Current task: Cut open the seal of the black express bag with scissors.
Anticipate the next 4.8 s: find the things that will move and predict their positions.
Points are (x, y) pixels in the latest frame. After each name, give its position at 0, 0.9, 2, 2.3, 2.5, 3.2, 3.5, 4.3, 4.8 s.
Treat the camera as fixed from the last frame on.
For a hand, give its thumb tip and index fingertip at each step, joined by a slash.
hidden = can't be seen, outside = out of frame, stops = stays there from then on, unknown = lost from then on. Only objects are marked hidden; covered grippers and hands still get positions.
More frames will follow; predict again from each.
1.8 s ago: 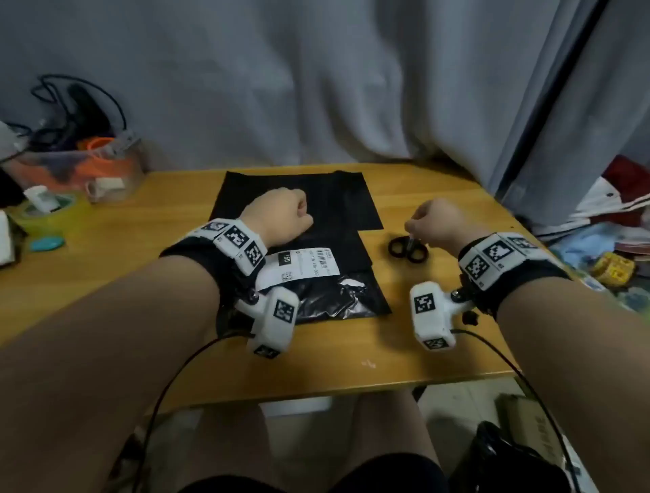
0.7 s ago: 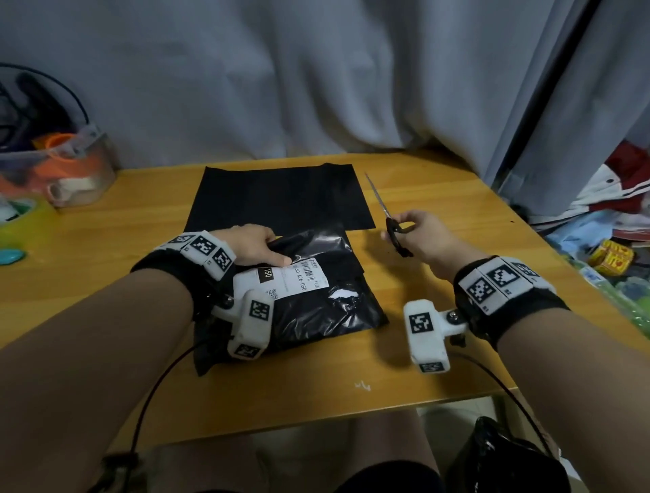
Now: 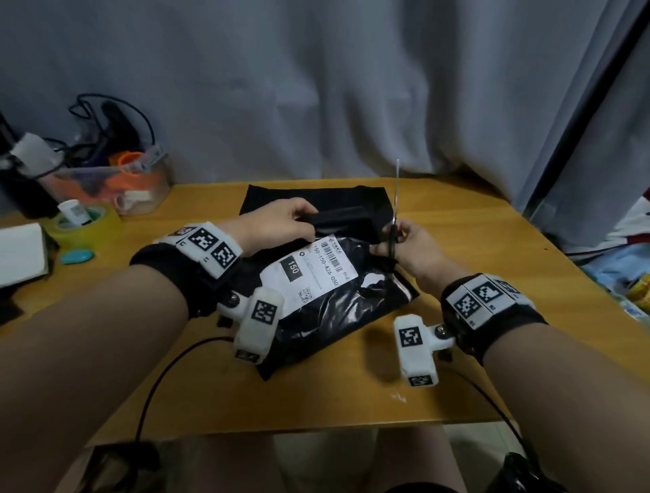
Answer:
black plastic express bag: (317, 285) (315, 216) (316, 214) (315, 212) (318, 212) (318, 215) (320, 213) (309, 212) (311, 209)
black-handled scissors: (393, 226) (400, 127) (408, 136) (413, 169) (402, 165) (402, 163) (401, 162) (384, 162) (386, 161)
white shipping label: (310, 272) (302, 220) (303, 226) (302, 223) (303, 224) (304, 216) (307, 212) (304, 223) (306, 218)
left hand: (318, 234)/(325, 218) (304, 136)/(301, 141) (339, 139)/(339, 140) (334, 136)/(334, 137) (339, 138)/(340, 138) (356, 145)/(355, 143) (357, 139)/(357, 139) (339, 149)/(338, 128) (319, 133)/(317, 137)
right hand: (369, 252)/(382, 233) (372, 166)/(385, 140) (384, 168)/(390, 147) (396, 204)/(400, 170) (392, 200)/(391, 163) (394, 193)/(395, 169) (390, 191)/(394, 165) (374, 191)/(378, 168) (377, 187)/(400, 174)

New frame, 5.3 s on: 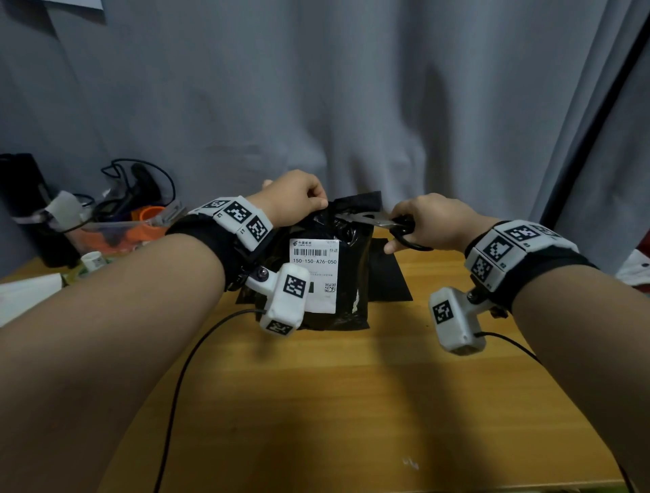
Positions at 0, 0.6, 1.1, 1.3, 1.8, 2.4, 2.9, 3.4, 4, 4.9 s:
black plastic express bag: (319, 267) (322, 269) (316, 270) (318, 270) (319, 293) (305, 293) (307, 290) (301, 301) (301, 295) (290, 327)
black-handled scissors: (388, 223) (370, 220) (366, 223) (367, 222) (361, 225) (348, 234) (334, 229) (332, 242) (325, 231) (299, 258)
black plastic strip: hidden hidden hidden hidden hidden hidden (342, 194) (325, 214) (311, 209) (275, 240)
white shipping label: (315, 274) (318, 276) (317, 277) (319, 277) (338, 287) (328, 289) (337, 287) (323, 291) (326, 287) (293, 307)
left hand: (327, 193)/(324, 197) (337, 200)/(340, 194) (313, 208)/(312, 206) (313, 206)/(314, 206) (334, 205)/(334, 203) (304, 216)/(306, 213) (323, 210)/(326, 211) (316, 237)/(307, 230) (297, 213)/(299, 214) (279, 240)/(279, 239)
right hand: (380, 248)/(391, 225) (362, 246)/(368, 212) (363, 245)/(375, 226) (366, 244)/(373, 224) (355, 249)/(362, 221) (342, 257)/(347, 236) (324, 253)/(338, 240) (324, 263)/(337, 238) (314, 257)/(328, 234) (291, 280)/(306, 259)

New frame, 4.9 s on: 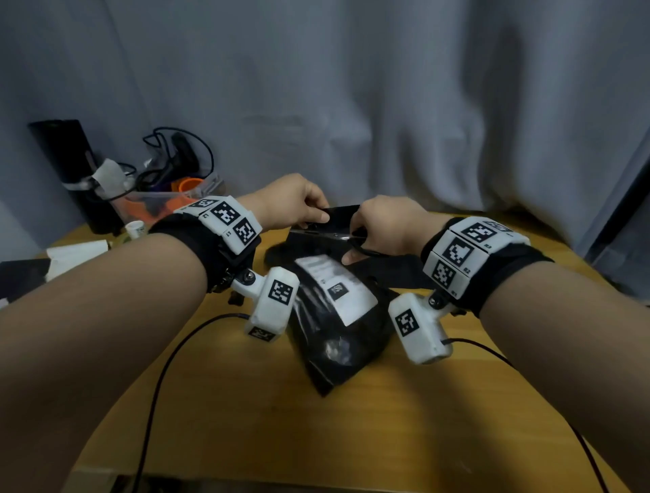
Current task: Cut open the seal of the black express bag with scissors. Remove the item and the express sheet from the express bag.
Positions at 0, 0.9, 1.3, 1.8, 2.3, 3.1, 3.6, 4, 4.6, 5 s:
black plastic express bag: (335, 310) (312, 296) (312, 296) (312, 296) (338, 318) (348, 278) (353, 300) (353, 284) (356, 321) (339, 311)
black-handled scissors: (347, 238) (531, 273) (560, 320) (558, 332) hidden hidden hidden hidden (548, 327) (548, 327)
black plastic strip: (340, 215) (505, 260) (523, 308) (498, 312) stops
white and yellow sachets: hidden hidden hidden hidden hidden hidden hidden (366, 261) (374, 297) (359, 287)
white shipping label: (337, 289) (329, 286) (326, 284) (326, 284) (335, 298) (350, 265) (345, 280) (326, 272) (329, 283) (330, 289)
left hand: (326, 217)/(326, 215) (456, 233)/(460, 232) (465, 271)/(454, 271) (470, 298)/(437, 312) (311, 280)/(291, 270) (353, 215)/(359, 212) (352, 225)/(360, 227) (349, 215)/(339, 233) (369, 303)/(366, 289) (346, 311)/(339, 263)
right hand: (338, 260)/(353, 239) (511, 275)/(526, 275) (535, 318)/(553, 324) (545, 304)/(560, 319) (380, 282)/(385, 265) (399, 198)/(399, 199) (402, 267)/(404, 270) (400, 273)/(403, 277) (378, 301)/(392, 313) (353, 291)/(371, 303)

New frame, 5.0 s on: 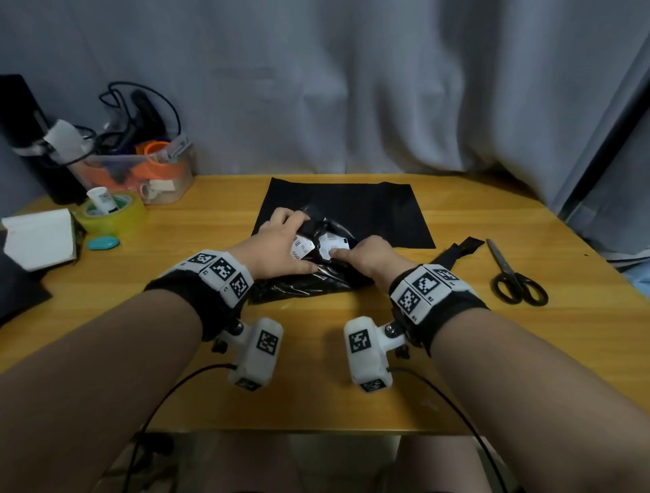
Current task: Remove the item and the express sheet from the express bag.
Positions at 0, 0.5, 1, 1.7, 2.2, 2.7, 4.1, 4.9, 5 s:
black plastic express bag: (310, 266) (297, 249) (308, 241) (330, 258) (378, 242) (377, 248) (344, 245) (359, 174) (361, 175)
white and yellow sachets: (333, 246) (324, 215) (334, 192) (348, 178) (476, 145) (464, 221) (471, 235) stops
white and yellow sachet: hidden hidden hidden hidden hidden hidden (365, 209) (437, 155) (445, 155)
white shipping label: (302, 247) (291, 226) (291, 223) (307, 230) (338, 229) (348, 236) (331, 226) (357, 150) (358, 153)
left hand: (319, 269)/(312, 222) (313, 248)/(286, 171) (318, 236)/(275, 176) (341, 235)/(343, 199) (375, 233)/(358, 184) (373, 231)/(356, 188) (354, 238)/(320, 203) (289, 170)/(297, 196) (292, 171)/(300, 196)
right hand: (327, 249)/(346, 262) (313, 232)/(316, 225) (327, 204)/(330, 190) (355, 187)/(354, 171) (506, 135)/(512, 127) (485, 232)/(493, 235) (373, 213)/(379, 213) (449, 162)/(449, 166) (463, 164)/(463, 169)

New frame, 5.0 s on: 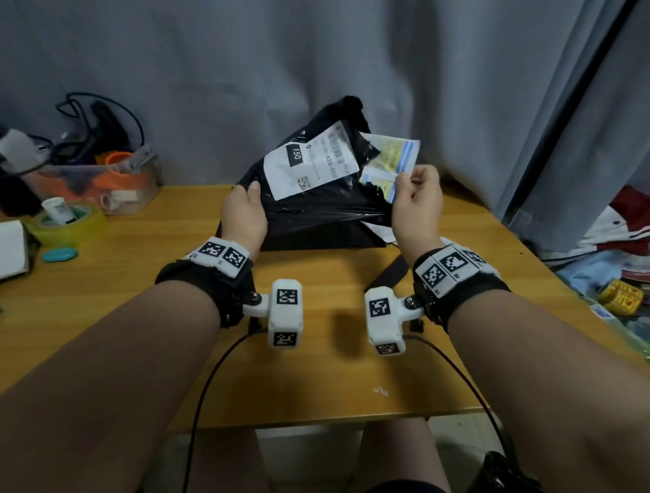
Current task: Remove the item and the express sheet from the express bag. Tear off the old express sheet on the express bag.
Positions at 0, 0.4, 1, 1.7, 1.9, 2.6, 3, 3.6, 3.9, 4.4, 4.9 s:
black plastic express bag: (313, 183) (287, 247) (294, 242) (294, 249) (301, 253) (311, 302) (313, 301) (296, 287) (295, 285) (307, 279) (312, 274)
white and yellow sachet: (389, 165) (431, 208) (398, 236) stops
white shipping label: (311, 163) (281, 232) (303, 229) (286, 232) (296, 234) (315, 286) (315, 289) (299, 271) (297, 268) (308, 267) (308, 259)
left hand: (251, 179)/(260, 203) (242, 217)/(240, 232) (257, 226)/(243, 201) (300, 217)/(286, 197) (301, 225)/(301, 211) (303, 271)/(302, 239) (303, 317)/(296, 260) (297, 313)/(283, 260) (299, 302)/(282, 258) (306, 297)/(307, 268) (338, 290)/(322, 280)
right hand: (405, 173)/(404, 177) (456, 206)/(456, 203) (322, 223)/(335, 217) (306, 196)/(325, 200) (306, 183)/(330, 189) (306, 308)/(306, 272) (319, 321)/(317, 265) (309, 299)/(303, 289) (302, 299)/(299, 285) (340, 292)/(331, 273) (337, 301)/(336, 271)

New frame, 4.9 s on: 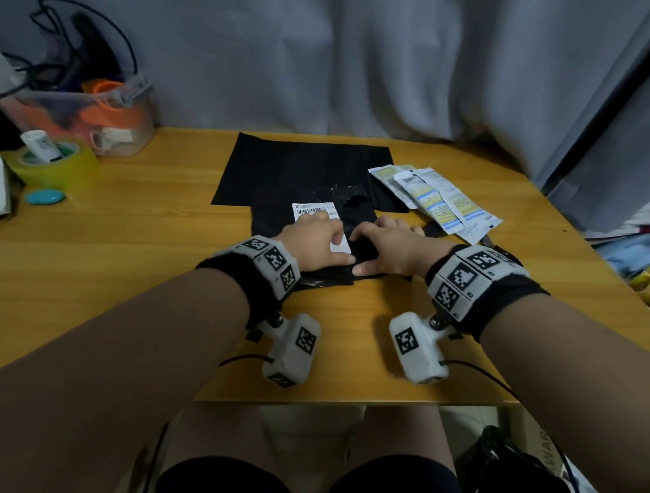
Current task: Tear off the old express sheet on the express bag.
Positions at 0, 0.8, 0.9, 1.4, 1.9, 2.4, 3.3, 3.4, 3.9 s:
black plastic express bag: (325, 239) (329, 238) (331, 240) (337, 249) stops
white shipping label: (321, 222) (322, 220) (329, 223) (339, 227) (341, 226) stops
left hand: (353, 259)/(336, 246) (351, 262)/(344, 240) (344, 266)/(343, 247) (331, 259)/(327, 244) (337, 263)/(333, 251) (339, 256)/(331, 255) (332, 250)/(331, 254) (333, 249)/(330, 253) (335, 241)/(328, 243)
right hand: (352, 271)/(352, 237) (352, 275)/(345, 235) (350, 266)/(347, 240) (342, 265)/(343, 260) (345, 267)/(343, 262) (346, 271)/(342, 263) (340, 269)/(338, 228) (341, 270)/(338, 229) (333, 259)/(334, 242)

